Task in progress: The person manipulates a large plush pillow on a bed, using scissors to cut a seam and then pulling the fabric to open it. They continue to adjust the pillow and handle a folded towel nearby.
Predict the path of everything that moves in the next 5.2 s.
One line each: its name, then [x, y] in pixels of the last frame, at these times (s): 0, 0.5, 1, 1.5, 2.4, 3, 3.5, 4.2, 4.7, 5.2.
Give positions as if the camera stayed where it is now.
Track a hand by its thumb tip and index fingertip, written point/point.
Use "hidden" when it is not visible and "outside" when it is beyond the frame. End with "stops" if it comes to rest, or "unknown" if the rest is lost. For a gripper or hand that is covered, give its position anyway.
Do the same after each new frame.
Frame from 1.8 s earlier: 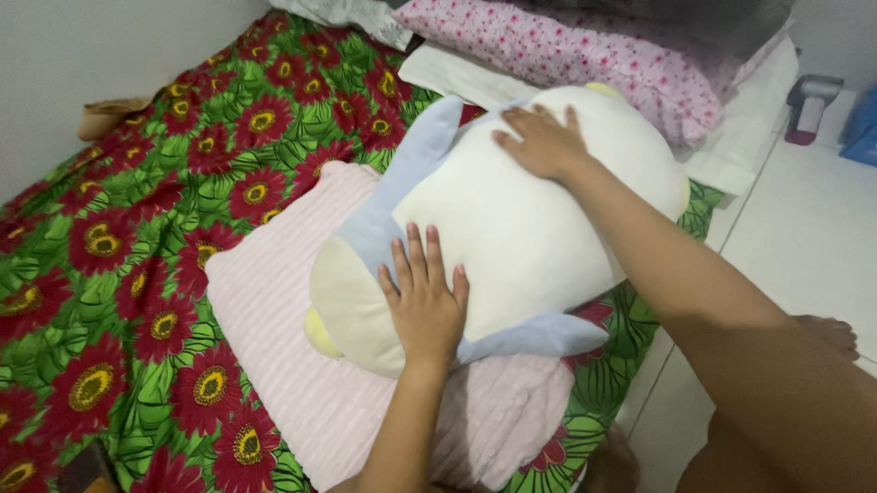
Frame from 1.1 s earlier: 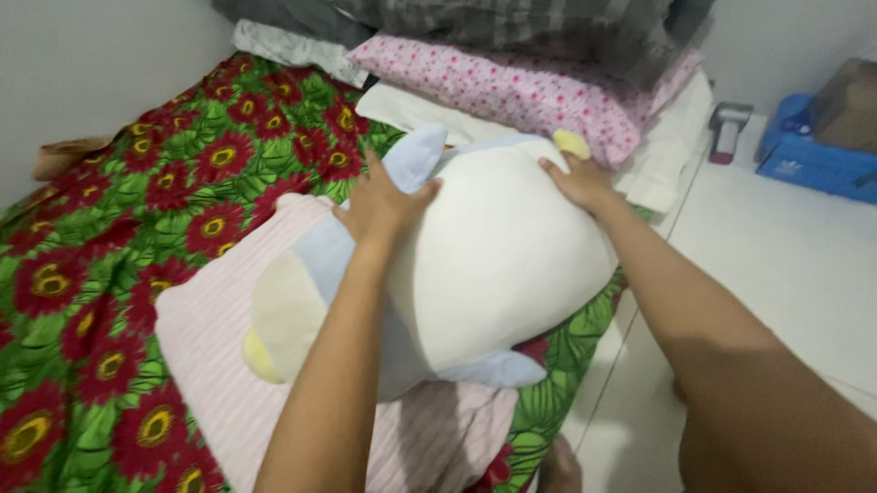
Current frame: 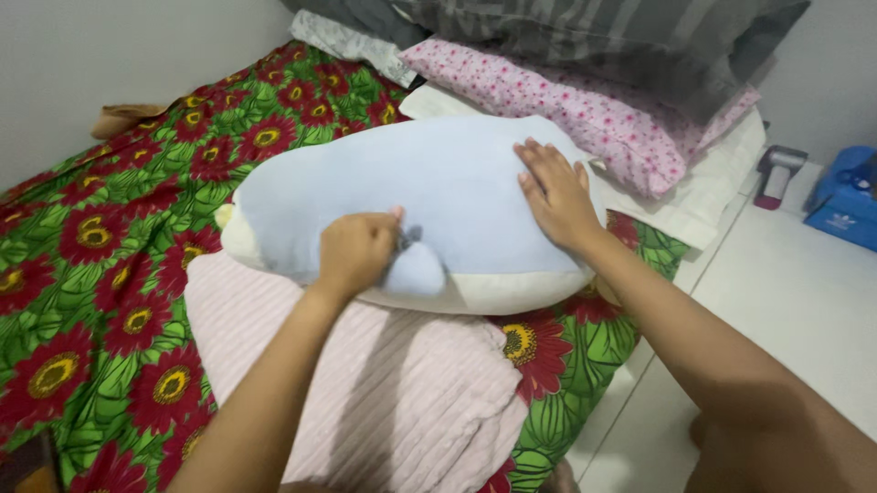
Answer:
blue and white penguin plush pillow: [418, 212] [424, 237] [448, 270] [419, 301] [433, 308] [450, 306] [462, 252] [461, 284] [463, 299] [460, 304]
left hand: [398, 209]/[390, 245] [411, 142]/[399, 128] [424, 240]/[412, 206] [384, 220]/[367, 198] [352, 241]/[319, 225] [275, 263]/[252, 284] [250, 190]/[249, 197] [473, 231]/[444, 199] [467, 256]/[437, 224] [446, 243]/[432, 220]
right hand: [524, 178]/[520, 147] [562, 175]/[556, 195] [414, 207]/[414, 179] [417, 259]/[418, 227] [488, 219]/[501, 195] [555, 219]/[575, 215] [614, 167]/[626, 166] [600, 215]/[616, 204] [468, 236]/[475, 206] [484, 245]/[481, 216]

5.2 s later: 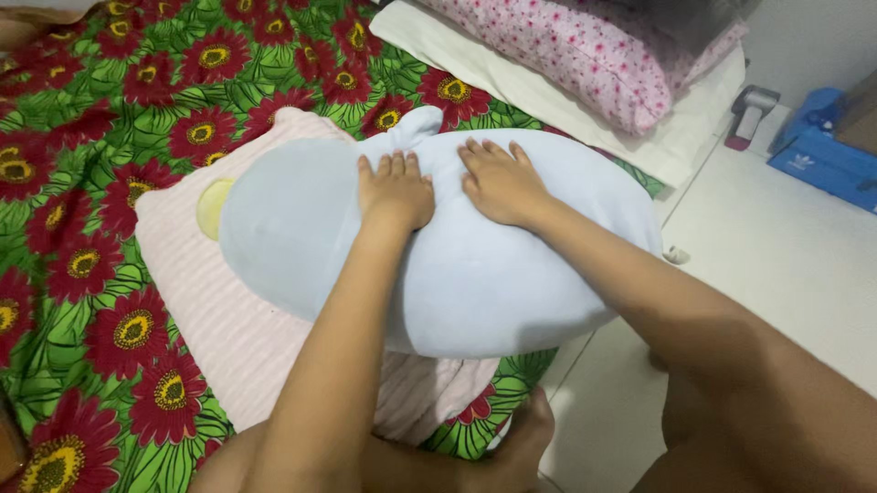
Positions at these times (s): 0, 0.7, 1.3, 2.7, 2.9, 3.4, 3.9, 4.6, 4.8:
blue and white penguin plush pillow: [441, 241] [435, 227] [439, 206] [435, 193] [434, 194] [427, 196] [421, 203] stops
left hand: [426, 176]/[410, 151] [308, 154]/[298, 140] [205, 228]/[229, 218] [597, 118]/[580, 112] [599, 111]/[579, 108] [585, 203]/[558, 80] [537, 171]/[537, 155] [544, 164]/[555, 140] [544, 161]/[545, 144]
right hand: [467, 177]/[463, 146] [531, 134]/[535, 130] [644, 143]/[633, 151] [631, 139]/[626, 123] [625, 136]/[625, 127] [628, 189]/[623, 114] [571, 189]/[571, 157] [582, 176]/[576, 140] [572, 174]/[575, 157]

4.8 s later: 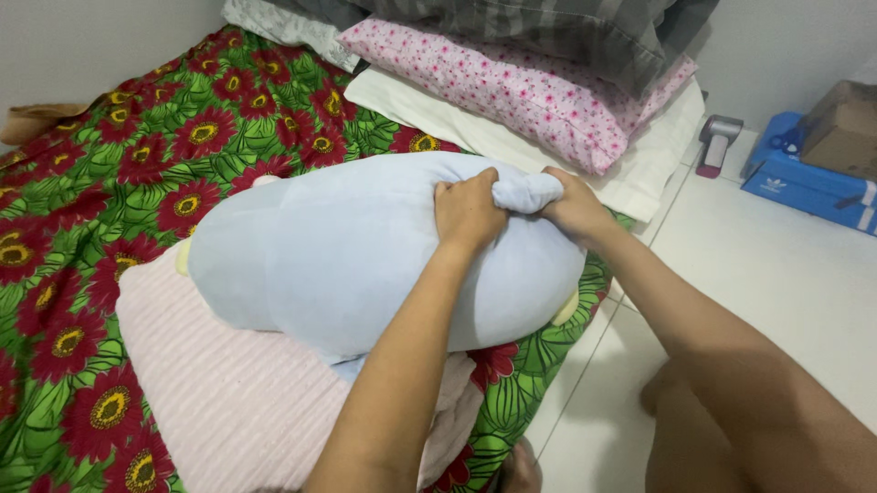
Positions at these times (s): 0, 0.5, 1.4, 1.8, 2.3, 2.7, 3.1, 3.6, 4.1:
blue and white penguin plush pillow: [389, 252] [394, 253] [386, 248] [400, 238] [388, 240] [392, 246] [395, 234] [395, 216] [396, 208]
left hand: [498, 204]/[499, 188] [519, 198]/[515, 190] [483, 149]/[488, 167] [315, 206]/[307, 178] [235, 251]/[201, 231] [246, 246]/[210, 228] [253, 247]/[215, 229] [266, 262]/[284, 271] [292, 253]/[285, 263]
right hand: [530, 213]/[531, 198] [541, 199]/[528, 189] [533, 174]/[527, 164] [623, 129]/[629, 118] [558, 141]/[555, 128] [473, 159]/[458, 157] [301, 275]/[270, 236] [410, 201]/[415, 147] [400, 268]/[390, 185]

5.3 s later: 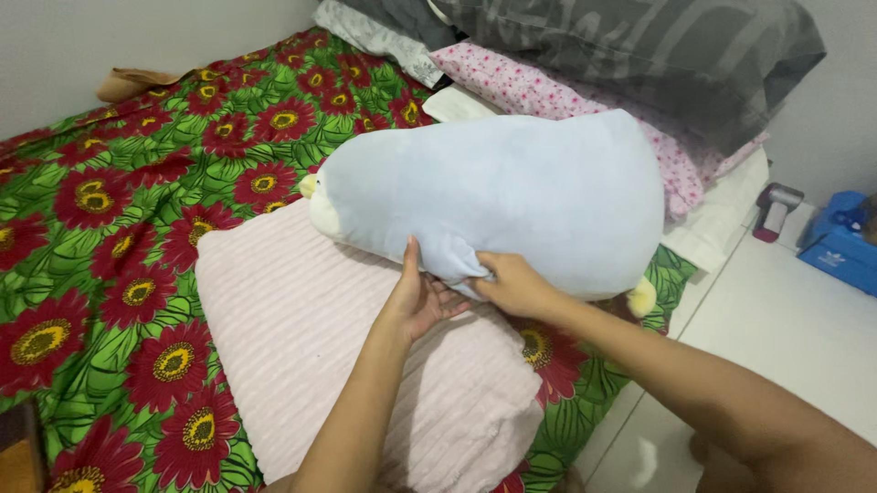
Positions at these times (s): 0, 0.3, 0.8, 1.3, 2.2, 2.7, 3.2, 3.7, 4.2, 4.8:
blue and white penguin plush pillow: [491, 205] [484, 196] [497, 237] [491, 240] [493, 247] [488, 242] stops
left hand: [407, 243]/[454, 261] [465, 233]/[453, 215] [498, 294]/[455, 171] [466, 268]/[408, 183] [452, 245]/[429, 211] [443, 235]/[431, 239] [472, 231]/[457, 202] [471, 205]/[456, 207] [478, 211]/[463, 215] [475, 244]/[433, 173]
right hand: [467, 279]/[462, 265] [550, 220]/[533, 206] [614, 201]/[582, 169] [526, 256]/[525, 169] [499, 247]/[500, 209] [466, 248]/[483, 190] [480, 231]/[477, 210] [483, 215]/[484, 196] [499, 206]/[498, 192] [529, 163]/[509, 165]

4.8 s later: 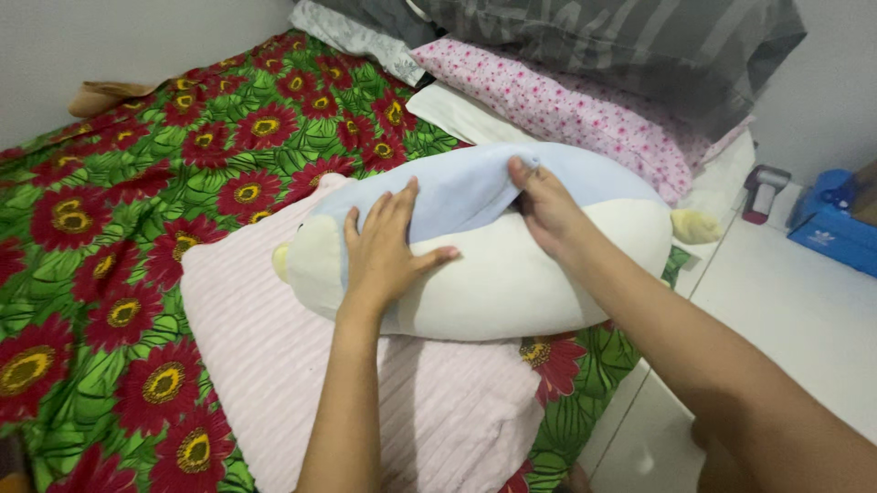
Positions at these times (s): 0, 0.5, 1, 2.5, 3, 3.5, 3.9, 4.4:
left hand: [462, 251]/[413, 177] [437, 237]/[429, 218] [458, 279]/[387, 184] [458, 264]/[420, 216] [431, 244]/[426, 236] [437, 227]/[423, 220] [444, 227]/[431, 211] [446, 226]/[434, 216]
right hand: [515, 159]/[495, 162] [546, 136]/[492, 152] [518, 251]/[520, 168] [472, 235]/[475, 205] [459, 258]/[464, 210] [469, 223]/[459, 210] [487, 195]/[480, 176] [498, 184]/[491, 176]

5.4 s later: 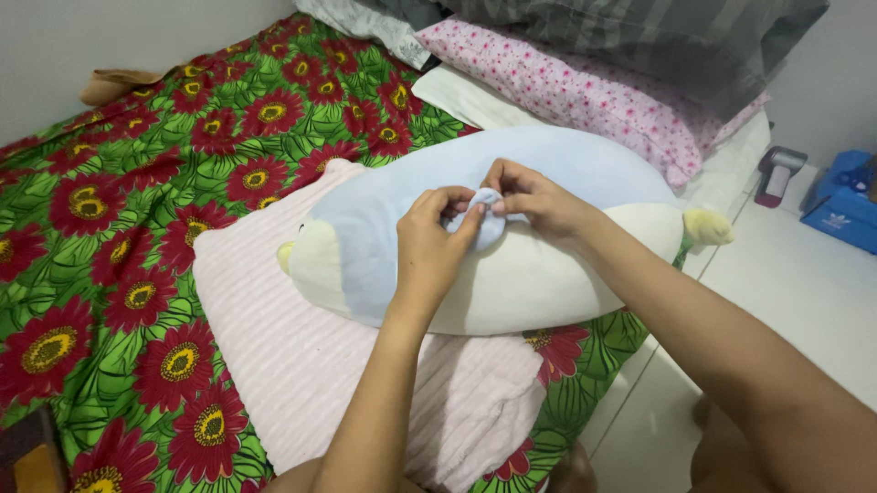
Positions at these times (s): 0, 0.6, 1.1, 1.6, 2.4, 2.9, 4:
right hand: [493, 208]/[491, 193] [501, 192]/[496, 187] [510, 197]/[500, 186] [506, 192]/[498, 201] [504, 213]/[497, 202] [493, 203]/[495, 197] [499, 195]/[490, 190]

